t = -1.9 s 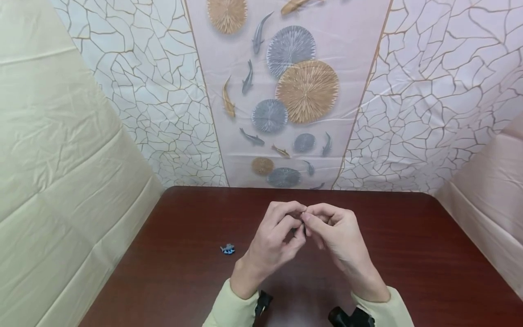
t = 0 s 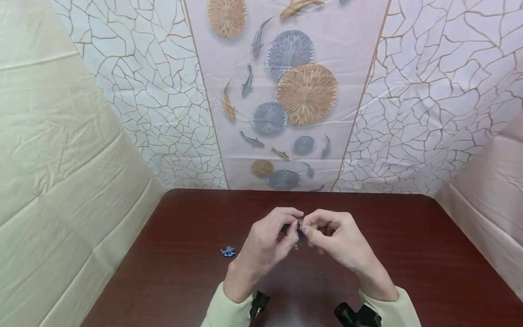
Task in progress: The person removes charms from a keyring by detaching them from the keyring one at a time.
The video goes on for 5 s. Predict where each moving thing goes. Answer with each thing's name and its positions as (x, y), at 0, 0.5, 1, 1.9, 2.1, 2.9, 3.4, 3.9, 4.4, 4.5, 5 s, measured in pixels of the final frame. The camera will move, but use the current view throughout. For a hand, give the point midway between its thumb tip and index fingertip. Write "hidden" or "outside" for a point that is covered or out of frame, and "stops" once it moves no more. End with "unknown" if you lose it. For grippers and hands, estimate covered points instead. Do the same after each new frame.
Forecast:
small green figure charm: hidden (279, 224) (280, 224) (281, 224) (280, 223) (279, 223) (279, 224) (280, 228) (281, 231) (283, 235) (267, 226)
left hand: (300, 223) (297, 219) (300, 220) (301, 220) (301, 220) (300, 220) (298, 220) (299, 223) (299, 226) (299, 228) (284, 224)
right hand: (308, 229) (305, 231) (305, 227) (307, 227) (307, 227) (309, 225) (308, 222) (308, 220) (307, 218) (308, 217) (311, 215)

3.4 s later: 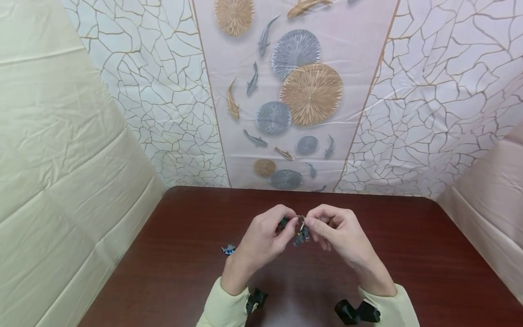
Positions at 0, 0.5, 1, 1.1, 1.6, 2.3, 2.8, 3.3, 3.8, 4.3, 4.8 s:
small green figure charm: (283, 223) (284, 228) (285, 230) (286, 235) (271, 225) (265, 235) (256, 242) (252, 248) (250, 250) stops
left hand: (301, 220) (303, 223) (302, 226) (302, 227) (287, 223) (274, 225) (266, 232) (262, 241) (260, 242) (267, 232) (277, 228)

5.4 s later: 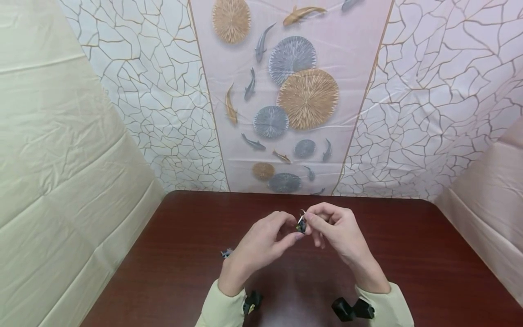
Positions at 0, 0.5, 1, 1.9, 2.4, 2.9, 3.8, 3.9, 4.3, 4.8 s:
metal keyring with blue charms: (302, 223) (302, 222) (300, 224) (300, 227) (300, 230) (298, 230) (298, 238) (298, 238) (300, 241) (302, 244)
small grey-blue figure charm: (297, 229) (292, 229) (287, 228) (286, 230) hidden hidden hidden hidden hidden hidden
right hand: (311, 216) (310, 215) (312, 215) (308, 218) (305, 220) (304, 225) (306, 227) (306, 226) (304, 225) (307, 230)

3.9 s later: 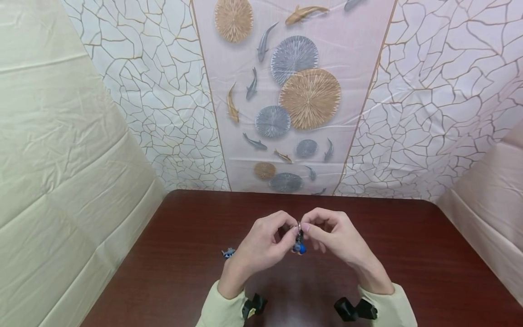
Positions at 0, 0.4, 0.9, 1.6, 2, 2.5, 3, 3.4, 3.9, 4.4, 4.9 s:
metal keyring with blue charms: (300, 238) (301, 241) (303, 244) (304, 248) (303, 248) (296, 235) stops
left hand: (303, 231) (304, 233) (306, 237) (305, 236) (304, 236) (300, 226) (302, 225) (300, 222) stops

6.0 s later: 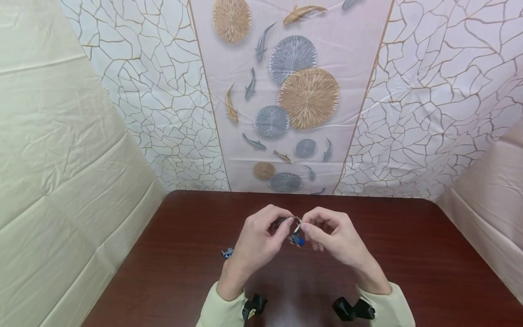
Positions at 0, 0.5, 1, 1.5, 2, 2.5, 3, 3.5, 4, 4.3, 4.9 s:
metal keyring with blue charms: (298, 232) (301, 230) (300, 230) (302, 229) (300, 228) (301, 227) stops
small grey-blue figure charm: (279, 224) (282, 227) (282, 228) (284, 230) (281, 230) (278, 231) (283, 235) (289, 239) (283, 242) (280, 244) (269, 251)
left hand: (298, 219) (301, 222) (302, 224) (302, 227) (300, 228) (300, 228) (302, 230) (306, 236) (299, 234) (292, 233) (281, 242)
right hand: (308, 226) (309, 225) (310, 224) (310, 222) (309, 220) (311, 217) stops

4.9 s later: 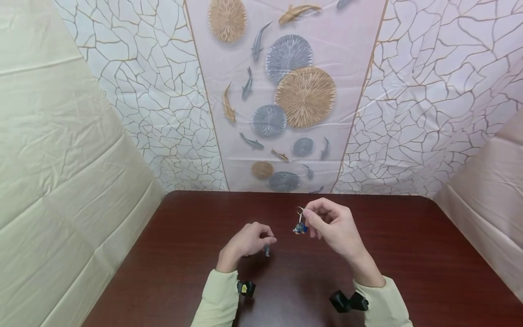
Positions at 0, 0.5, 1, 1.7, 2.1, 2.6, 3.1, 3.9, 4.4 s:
left hand: (279, 240) (276, 246) (275, 246) (273, 232) (275, 224) (284, 222) (297, 232) (302, 230) (298, 227)

